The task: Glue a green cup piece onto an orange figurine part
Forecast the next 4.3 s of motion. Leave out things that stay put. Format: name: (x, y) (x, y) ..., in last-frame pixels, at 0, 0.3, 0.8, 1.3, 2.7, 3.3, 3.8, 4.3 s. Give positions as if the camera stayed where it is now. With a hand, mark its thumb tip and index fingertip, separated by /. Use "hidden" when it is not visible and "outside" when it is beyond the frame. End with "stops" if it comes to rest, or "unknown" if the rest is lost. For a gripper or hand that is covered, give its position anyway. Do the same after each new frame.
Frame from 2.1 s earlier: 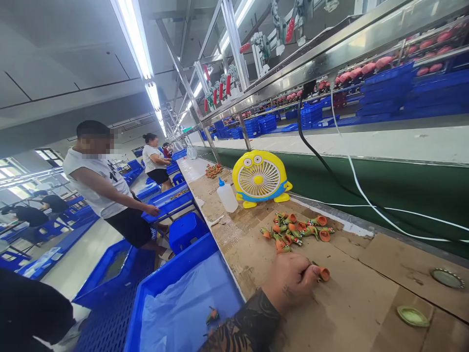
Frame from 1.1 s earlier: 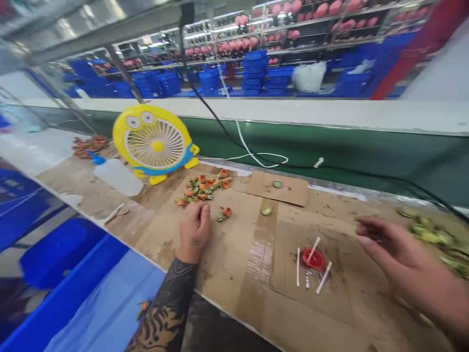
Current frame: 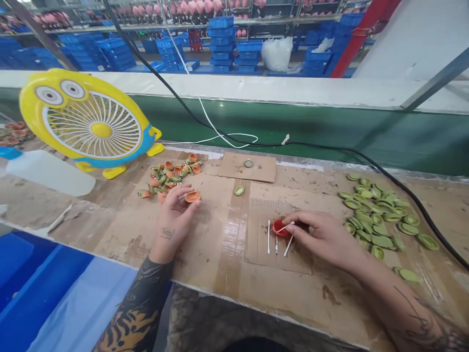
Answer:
orange and green figurine part: (192, 198) (229, 221) (238, 237) (239, 238) (242, 242) (241, 236) (231, 231) (236, 236)
white cotton swab: (285, 227) (290, 223) (291, 224) (300, 219) (264, 236) (290, 223) (277, 222) hidden
left hand: (199, 202)/(192, 192) (233, 229)/(228, 211) (247, 243)/(236, 231) (246, 242)/(241, 231) (249, 245)/(246, 234) (242, 242)/(241, 228) (244, 243)/(239, 224) (246, 248)/(239, 227)
right hand: (287, 223)/(281, 226) (293, 221)/(286, 224) (298, 223)/(293, 224) (304, 220)/(301, 218) (267, 233)/(262, 237) (291, 220)/(288, 224) (282, 223)/(282, 226) unknown

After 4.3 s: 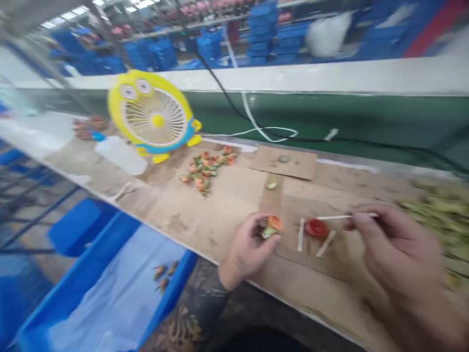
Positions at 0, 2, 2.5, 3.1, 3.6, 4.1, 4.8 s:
orange and green figurine part: (273, 226) hidden (274, 228) (279, 232) stops
white cotton swab: hidden (328, 219) (334, 220) (307, 232) (308, 229) (331, 223) (307, 230)

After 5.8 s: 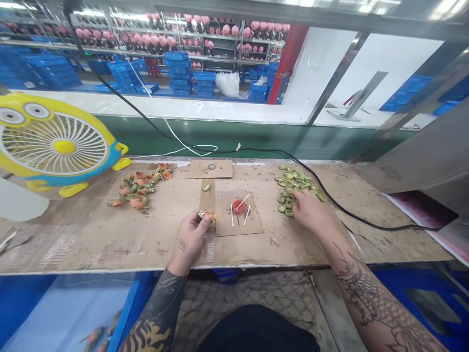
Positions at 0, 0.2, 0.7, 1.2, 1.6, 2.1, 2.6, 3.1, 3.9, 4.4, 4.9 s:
orange and green figurine part: (208, 216) (207, 218) (235, 240) (234, 263) (226, 262) (227, 266) (246, 246) (235, 248) (225, 252) (218, 256) (193, 222)
green oval cup piece: hidden (291, 197) (308, 235) (265, 247) (262, 246) (277, 247) (267, 244) (251, 244) (234, 247) (227, 250) (201, 216)
left hand: (210, 214)/(210, 217) (211, 216)/(211, 218) (238, 248)/(231, 234) (240, 268)/(235, 255) (232, 269)/(230, 255) (231, 271)/(229, 259) (242, 252)/(245, 241) (234, 254)/(234, 242) (235, 259)/(226, 245) (232, 271)/(218, 251) (195, 216)/(199, 219)
right hand: (290, 202)/(285, 194) (289, 200)/(289, 196) (313, 242)/(305, 229) (289, 252)/(284, 243) (266, 253)/(257, 246) (278, 253)/(277, 244) (271, 247)/(272, 241) (257, 245)/(258, 241) (237, 255)/(237, 241) (230, 255)/(228, 248) (209, 220)/(200, 211)

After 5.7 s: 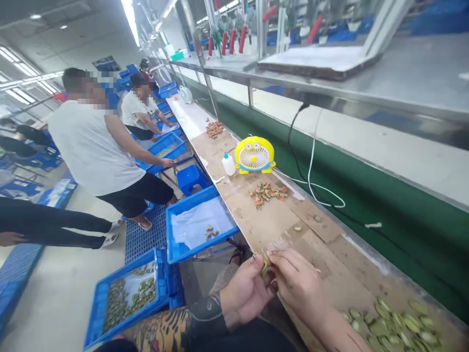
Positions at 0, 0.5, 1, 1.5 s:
orange and green figurine part: (263, 262) (206, 215) (247, 211) (246, 201)
green oval cup piece: (267, 259) (208, 213) hidden hidden
left hand: (262, 254)/(269, 257) (200, 204)/(207, 214) (177, 246)/(177, 256) (177, 281)/(177, 288)
right hand: (275, 262)/(266, 258) (211, 212)/(209, 210) (240, 211)/(243, 209) (244, 202)/(249, 198)

